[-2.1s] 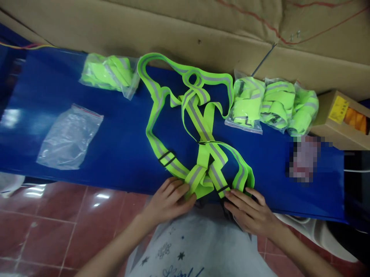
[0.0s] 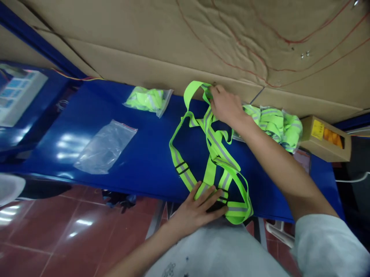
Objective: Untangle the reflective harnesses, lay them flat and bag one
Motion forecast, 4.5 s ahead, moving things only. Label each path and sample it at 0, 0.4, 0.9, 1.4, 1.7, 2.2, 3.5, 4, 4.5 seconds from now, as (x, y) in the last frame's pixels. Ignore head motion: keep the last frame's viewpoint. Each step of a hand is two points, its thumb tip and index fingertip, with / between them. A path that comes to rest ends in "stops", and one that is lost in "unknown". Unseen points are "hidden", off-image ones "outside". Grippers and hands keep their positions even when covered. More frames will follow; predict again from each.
neon green reflective strap harness: (213, 152) (213, 155) (213, 152) (217, 146) (214, 147) (214, 152) (212, 149) (208, 147) (209, 146)
left hand: (213, 210)/(226, 207) (212, 214)/(225, 213) (217, 219)/(233, 204) (190, 126)/(201, 120) (186, 124)/(190, 128) (194, 127)/(188, 133) (184, 123)/(183, 120) (191, 127)/(196, 118) (192, 121)/(192, 126)
right hand: (213, 100)/(210, 89) (215, 114)/(207, 111) (214, 107)/(202, 104) (215, 118)/(203, 118) (216, 117)/(212, 121) (205, 128)/(211, 120) (213, 119)/(202, 119) (205, 123)/(196, 120) (209, 127)/(202, 129)

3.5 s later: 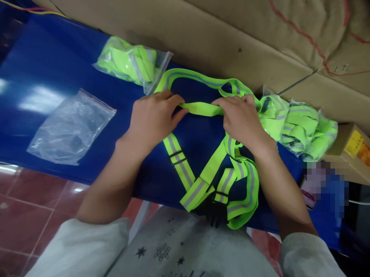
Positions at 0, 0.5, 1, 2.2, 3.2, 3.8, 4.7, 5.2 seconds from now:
neon green reflective strap harness: (217, 150) (212, 147) (214, 147) (214, 144) (214, 142) (214, 147) (210, 149) (209, 146)
left hand: (185, 110)/(184, 104) (194, 117)/(203, 105) (197, 110)/(195, 115) (174, 99)/(178, 98) (208, 126)/(205, 129) (207, 121)/(210, 113) (202, 122)/(205, 113) (204, 120)/(203, 108)
right hand: (226, 109)/(210, 106) (214, 116)/(202, 108) (219, 121)/(208, 122) (237, 109)/(224, 112) (234, 103)/(228, 99) (231, 102)/(227, 91) (222, 109)/(218, 95) (255, 128)/(241, 116)

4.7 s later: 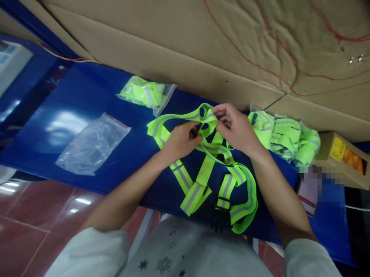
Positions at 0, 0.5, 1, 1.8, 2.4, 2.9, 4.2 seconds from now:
neon green reflective strap harness: (208, 158) (208, 155) (209, 156) (214, 157) (223, 159) (215, 157) (212, 157)
left hand: (200, 135)/(203, 128) (202, 133)/(201, 124) (199, 132)/(198, 126) (202, 139)/(211, 125) (202, 141)/(215, 122) (201, 128)/(207, 122) (232, 158)/(226, 157)
right hand: (216, 124)/(212, 114) (240, 138)/(229, 129) (250, 188)/(250, 174) (270, 191)/(265, 180) (325, 183)/(314, 166) (287, 164)/(277, 150) (229, 134)/(230, 130)

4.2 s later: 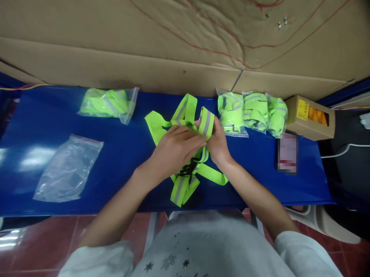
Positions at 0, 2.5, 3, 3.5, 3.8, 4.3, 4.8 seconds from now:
neon green reflective strap harness: (188, 148) (196, 141) (209, 142) (202, 141) (191, 136) (167, 126) (179, 117)
left hand: (204, 143)/(201, 144) (270, 143)/(289, 118) (193, 129)/(186, 128) (165, 98)/(144, 92) (126, 76)/(103, 65) unknown

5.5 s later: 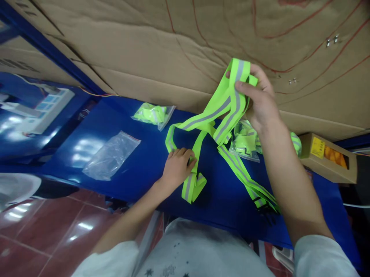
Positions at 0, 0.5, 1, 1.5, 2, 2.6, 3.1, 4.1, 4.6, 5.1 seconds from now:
neon green reflective strap harness: (219, 131) (228, 134) (224, 147) (227, 149) (223, 147) (221, 135) (220, 139) (218, 149) (214, 153) (212, 162)
left hand: (195, 158)/(194, 159) (195, 139)/(198, 123) (179, 137)/(184, 131) (193, 147)/(195, 135) (185, 189)/(193, 177) (203, 142)/(198, 121) (196, 124)/(198, 126) (201, 164)/(209, 165) unknown
right hand: (233, 81)/(240, 70) (258, 81)/(258, 47) (249, 139)/(241, 107) (247, 138)/(245, 109) (244, 136)/(243, 106) (246, 94)/(247, 58) (241, 110)/(248, 65) (243, 108)/(244, 83) (238, 115)/(239, 93) (229, 128)/(227, 105)

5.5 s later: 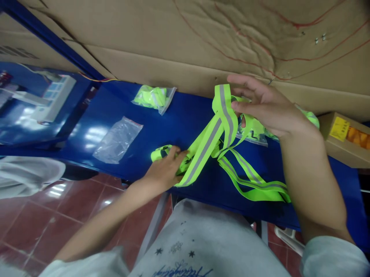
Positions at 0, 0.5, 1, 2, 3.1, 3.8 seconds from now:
neon green reflective strap harness: (215, 146) (214, 145) (218, 142) (219, 121) (227, 123) (221, 134)
left hand: (173, 173)/(186, 153) (194, 145)/(187, 130) (208, 165)/(214, 145) (187, 124)/(186, 115) (189, 186)/(191, 164) (204, 166)/(204, 156)
right hand: (229, 109)/(225, 82) (222, 109)/(220, 88) (220, 106)/(217, 93) (247, 77)/(243, 64) (268, 66)/(263, 54) (209, 172)/(199, 151)

